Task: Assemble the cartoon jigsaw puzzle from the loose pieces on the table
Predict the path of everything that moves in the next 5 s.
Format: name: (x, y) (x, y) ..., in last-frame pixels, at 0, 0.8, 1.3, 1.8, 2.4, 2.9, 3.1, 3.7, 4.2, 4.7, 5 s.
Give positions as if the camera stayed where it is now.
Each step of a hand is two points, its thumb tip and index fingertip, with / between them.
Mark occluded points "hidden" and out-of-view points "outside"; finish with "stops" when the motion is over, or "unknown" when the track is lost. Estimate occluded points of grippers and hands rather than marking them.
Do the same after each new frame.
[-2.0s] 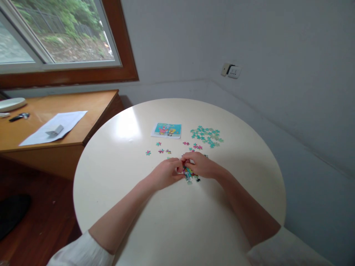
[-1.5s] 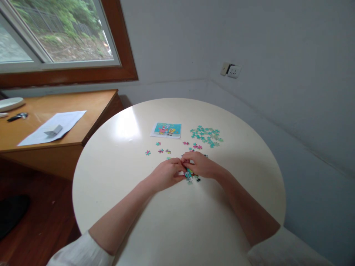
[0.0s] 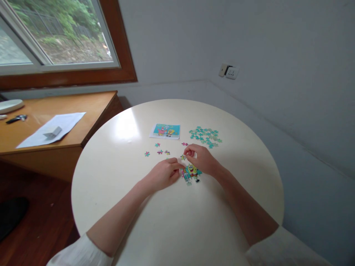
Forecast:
large joined puzzle section with SpongeBob: (191, 174) (191, 174) (189, 174) (190, 172) (186, 174) (181, 178) stops
left hand: (178, 171)/(186, 172) (153, 149)/(158, 149) (167, 165)/(171, 159) (164, 169)/(170, 158) (165, 169)/(170, 160) (168, 168)/(171, 160) (168, 168)/(171, 160) (170, 171)/(173, 166) (167, 169)/(173, 166) stops
right hand: (190, 156)/(185, 156) (183, 170)/(180, 159) (186, 167)/(184, 163) (192, 175)/(188, 167) (189, 181)/(184, 170) (184, 185)/(178, 174) (182, 185)/(177, 173) stops

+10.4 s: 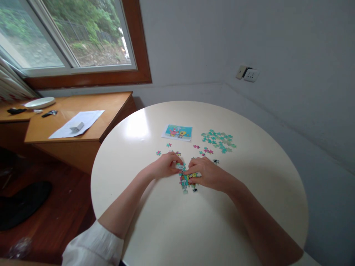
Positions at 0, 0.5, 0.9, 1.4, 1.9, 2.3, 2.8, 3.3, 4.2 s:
left hand: (181, 172)/(183, 167) (181, 171)/(183, 167) (181, 172)/(183, 167) (181, 171)/(183, 167) (183, 173)/(184, 166) (184, 176)/(184, 167) (183, 175)/(184, 167) (182, 168)/(185, 166) (199, 201)/(192, 175)
right hand: (189, 181)/(185, 179) (190, 177)/(187, 182) (194, 175)/(187, 182) (192, 173)/(185, 175) (196, 173)/(187, 180) (195, 171)/(186, 177) (197, 178)/(191, 184) (199, 160)/(190, 161) (198, 155)/(191, 155)

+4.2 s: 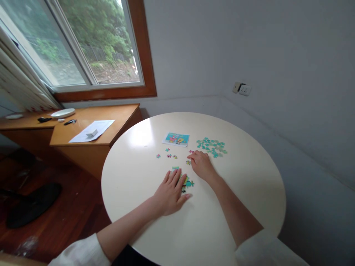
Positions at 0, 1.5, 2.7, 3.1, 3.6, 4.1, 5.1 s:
left hand: (190, 196)/(186, 175) (190, 168)/(180, 156) (193, 175)/(184, 162) (181, 182)/(174, 167) (157, 166)/(156, 169) (155, 169)/(152, 174) (153, 146)/(152, 151)
right hand: (192, 158)/(187, 159) (195, 156)/(189, 156) (197, 156)/(192, 156) (198, 155)/(192, 156) (196, 155)/(192, 154) (195, 157)/(196, 158) (195, 156)/(197, 159)

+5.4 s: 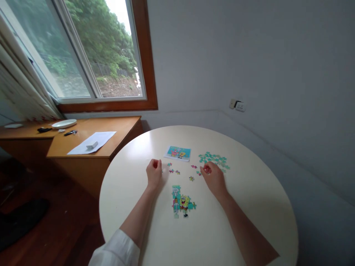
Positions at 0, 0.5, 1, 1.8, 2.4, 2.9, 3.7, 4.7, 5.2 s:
left hand: (160, 159)/(160, 164) (158, 160)/(158, 165) (157, 160)/(157, 166) (157, 160)/(157, 166) (157, 160)/(157, 166) (152, 159)/(153, 164) (144, 158)/(144, 162) (147, 160)/(147, 164) (147, 160)/(147, 164)
right hand: (202, 167)/(205, 171) (216, 161)/(218, 166) (218, 159)/(226, 168) (226, 157)/(230, 170) (220, 158)/(223, 171) (209, 162)/(212, 166) (207, 164)/(210, 169) (203, 167)/(210, 170) (205, 167)/(212, 172)

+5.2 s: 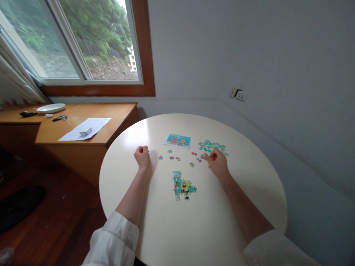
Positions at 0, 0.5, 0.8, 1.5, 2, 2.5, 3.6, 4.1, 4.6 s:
right hand: (205, 154)/(212, 159) (206, 154)/(213, 159) (203, 154)/(212, 160) (201, 154)/(212, 161) (207, 151)/(209, 153) (213, 149)/(215, 152) (210, 152)/(213, 154) (206, 153)/(211, 156) (206, 153)/(210, 157)

